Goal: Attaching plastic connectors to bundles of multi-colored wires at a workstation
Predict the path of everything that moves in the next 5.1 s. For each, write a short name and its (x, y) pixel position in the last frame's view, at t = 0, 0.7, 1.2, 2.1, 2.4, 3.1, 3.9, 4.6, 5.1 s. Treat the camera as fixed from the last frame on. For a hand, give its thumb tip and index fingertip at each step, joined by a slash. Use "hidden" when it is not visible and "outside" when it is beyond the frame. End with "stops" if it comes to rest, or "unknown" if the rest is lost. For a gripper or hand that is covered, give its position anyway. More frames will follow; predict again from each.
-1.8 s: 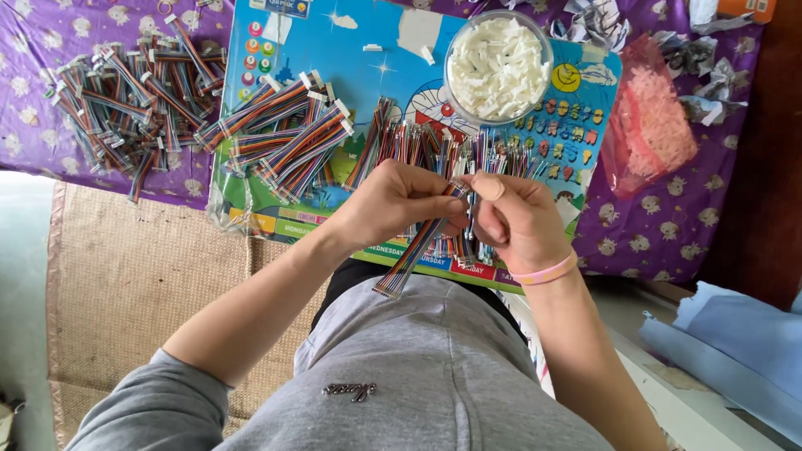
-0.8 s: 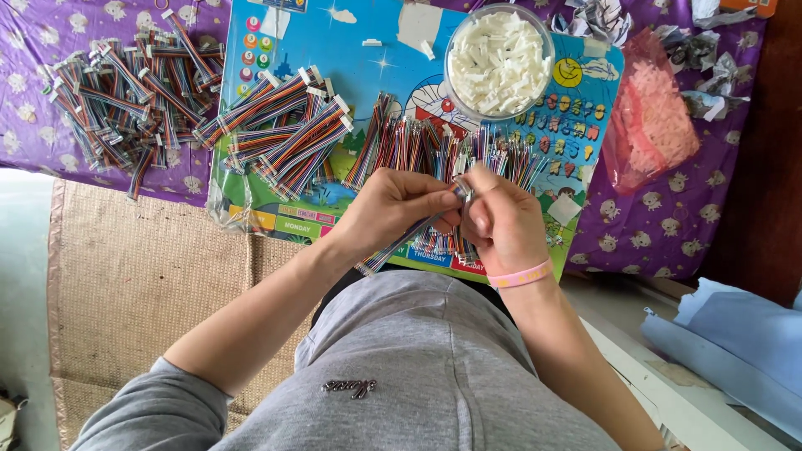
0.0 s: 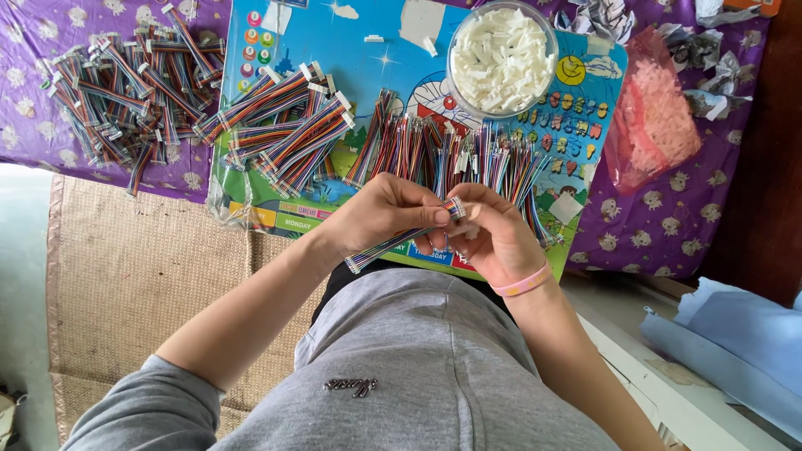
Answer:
multi-colored wire bundle: (401, 236) (384, 230) (382, 227) (381, 224) (381, 229) (379, 234) (402, 224) (288, 109) (288, 109)
white plastic connector: (461, 227) (459, 212) (458, 212) (455, 214) (456, 215) (438, 223) (448, 206) (325, 75) (325, 75)
left hand: (449, 223)/(451, 230) (440, 229)/(444, 230) (439, 229)/(440, 231) (436, 222)/(435, 231) (438, 225)/(433, 236) (424, 236)/(419, 251) (432, 207)/(427, 224) (360, 145)/(368, 133) (432, 192)/(431, 205)
right hand: (464, 206)/(456, 197) (475, 213)/(460, 202) (469, 218)/(457, 204) (457, 221)/(456, 211) (458, 222)/(457, 212) (434, 229)/(439, 224) (449, 211)/(448, 202) (495, 174)/(482, 181) (456, 214)/(463, 240)

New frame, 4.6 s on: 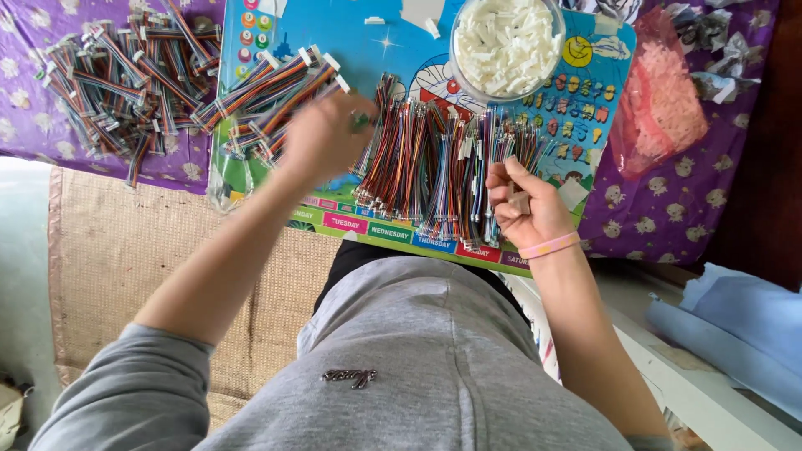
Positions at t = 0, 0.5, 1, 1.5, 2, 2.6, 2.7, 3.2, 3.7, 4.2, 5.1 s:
multi-colored wire bundle: hidden hidden (460, 138) (459, 132) (430, 166) (441, 232) (439, 234) (454, 193) (452, 199) (446, 214) (467, 157)
left hand: (370, 132)/(377, 120) (443, 179)/(441, 194) (463, 182)/(460, 192) (486, 195)/(466, 219) (430, 123)/(444, 132) (484, 197)/(474, 215) (476, 205)/(474, 216) (463, 168)/(474, 165) (426, 134)/(429, 156) (421, 162)/(415, 171) (467, 188)/(456, 214)
right hand: (507, 161)/(494, 168) (466, 202)/(474, 228) (477, 187)/(475, 226) (460, 215)/(467, 236) (452, 238)/(447, 242) (475, 168)/(469, 163) (477, 169)/(468, 165) (444, 207)/(460, 237) (448, 216)/(478, 246) (450, 236)/(463, 254) (459, 229)/(466, 238)

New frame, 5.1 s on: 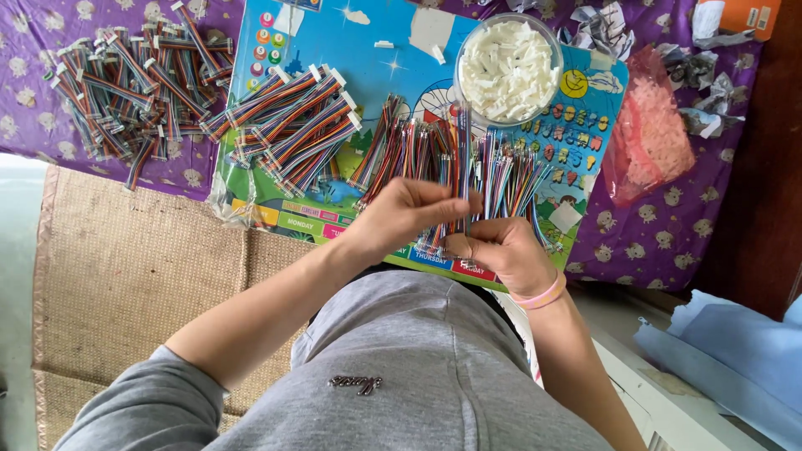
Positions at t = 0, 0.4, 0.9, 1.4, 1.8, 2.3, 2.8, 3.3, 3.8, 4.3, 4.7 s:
multi-colored wire bundle: (462, 175) (454, 186) (431, 240) (423, 246) (417, 240) (408, 241) (411, 246) (402, 250) (388, 223) (391, 237) (392, 239)
left hand: (462, 205)/(450, 229) (471, 196)/(463, 213) (483, 207)/(479, 224) (483, 214)/(475, 236) (470, 208)/(469, 224) (458, 203)/(460, 219) (459, 208)/(442, 233) (458, 209)/(451, 232) (433, 188)/(439, 197) (442, 222)/(444, 230) (444, 226)/(444, 233)
right hand: (452, 244)/(459, 254) (441, 256)/(464, 270) (492, 184)/(479, 192) (480, 184)/(469, 181) (482, 181)/(469, 177) (479, 183)/(464, 178) (479, 187)/(464, 185) (455, 177)/(442, 187) (482, 197)/(457, 173) (460, 205)/(442, 191) (456, 223)/(445, 207)

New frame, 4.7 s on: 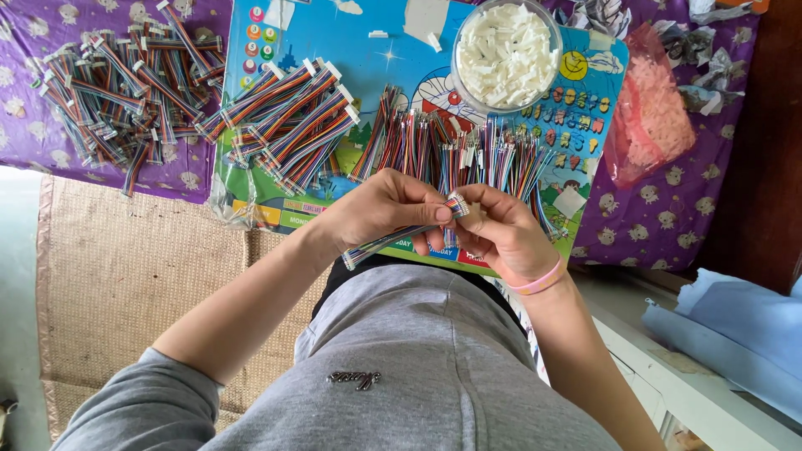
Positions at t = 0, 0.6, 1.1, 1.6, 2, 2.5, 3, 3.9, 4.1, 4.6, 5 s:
multi-colored wire bundle: (399, 233) (400, 234) (389, 227) (386, 228) (386, 224) (379, 235) (390, 234) (274, 105) stops
multi-colored wire bundle: hidden hidden hidden hidden hidden hidden hidden hidden hidden (467, 200) (463, 176)
white plastic connector: (469, 219) (471, 221) (463, 219) (463, 220) (461, 216) (451, 220) (449, 221) (312, 82) stops
left hand: (451, 218)/(452, 225) (452, 230)/(457, 234) (447, 230)/(450, 233) (445, 232)/(448, 234) (444, 226)/(443, 232) (440, 233)/(438, 243) (434, 232)/(432, 249) (329, 128)/(325, 82) (421, 188)/(414, 183) (450, 194)/(441, 212) (461, 184)/(453, 203)
right hand: (462, 214)/(450, 199) (465, 226)/(456, 192) (475, 221)/(463, 204) (473, 225)/(463, 206) (468, 224)/(460, 206) (452, 228)/(451, 215) (444, 229)/(446, 220) (478, 208)/(476, 220) (461, 224)/(470, 235) (469, 240)/(471, 242) (470, 215)/(458, 241)

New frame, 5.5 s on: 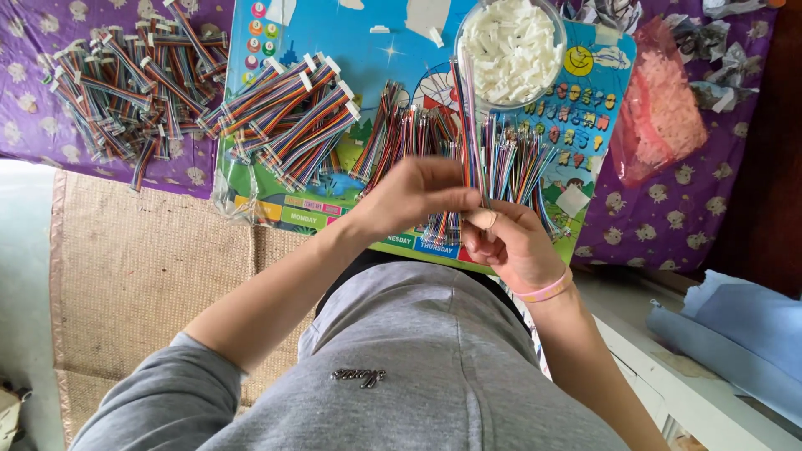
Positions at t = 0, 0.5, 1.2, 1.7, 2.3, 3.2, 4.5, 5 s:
multi-colored wire bundle: (467, 138) (459, 138) (428, 170) (416, 229) (413, 233) (414, 238) (395, 234) (395, 231)
left hand: (475, 196)/(468, 208) (484, 193)/(463, 222) (428, 105)/(444, 110) (466, 203)/(460, 213) (464, 205)/(457, 219) (472, 215)/(471, 225) (445, 223)/(448, 226) (449, 226)/(452, 229)
right hand: (472, 213)/(473, 228) (465, 225)/(474, 256) (450, 238)/(460, 274) (478, 171)/(473, 199) (481, 176)/(470, 201) (461, 174)/(449, 193) (459, 227)/(449, 207) (456, 230)/(440, 201)

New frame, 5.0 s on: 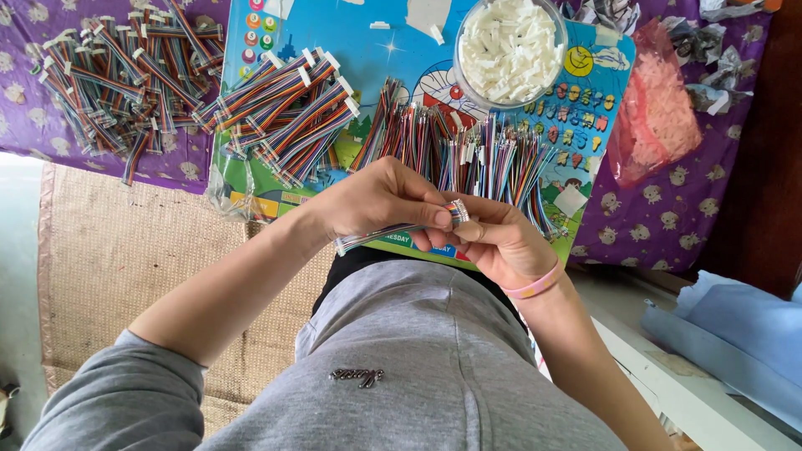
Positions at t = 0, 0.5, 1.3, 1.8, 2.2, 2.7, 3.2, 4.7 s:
multi-colored wire bundle: (395, 229) (386, 225) (374, 225) (372, 225) (371, 230) (375, 230) (380, 222) hidden
white plastic connector: (464, 225) (463, 214) (455, 217) (453, 216) (454, 205) (444, 221) (449, 202) hidden
left hand: (450, 224)/(453, 228) (444, 229)/(442, 234) (430, 229)/(429, 238) (432, 227)/(433, 237) (438, 219)/(435, 234) (424, 229)/(424, 245) (441, 212)/(429, 234) (337, 124)/(344, 118)
right hand: (456, 229)/(440, 199) (479, 216)/(462, 202) (468, 223)/(453, 207) (458, 227)/(454, 213) (451, 214)/(453, 204) (442, 229)/(446, 224) (454, 211)/(454, 202) (474, 38)/(479, 44)

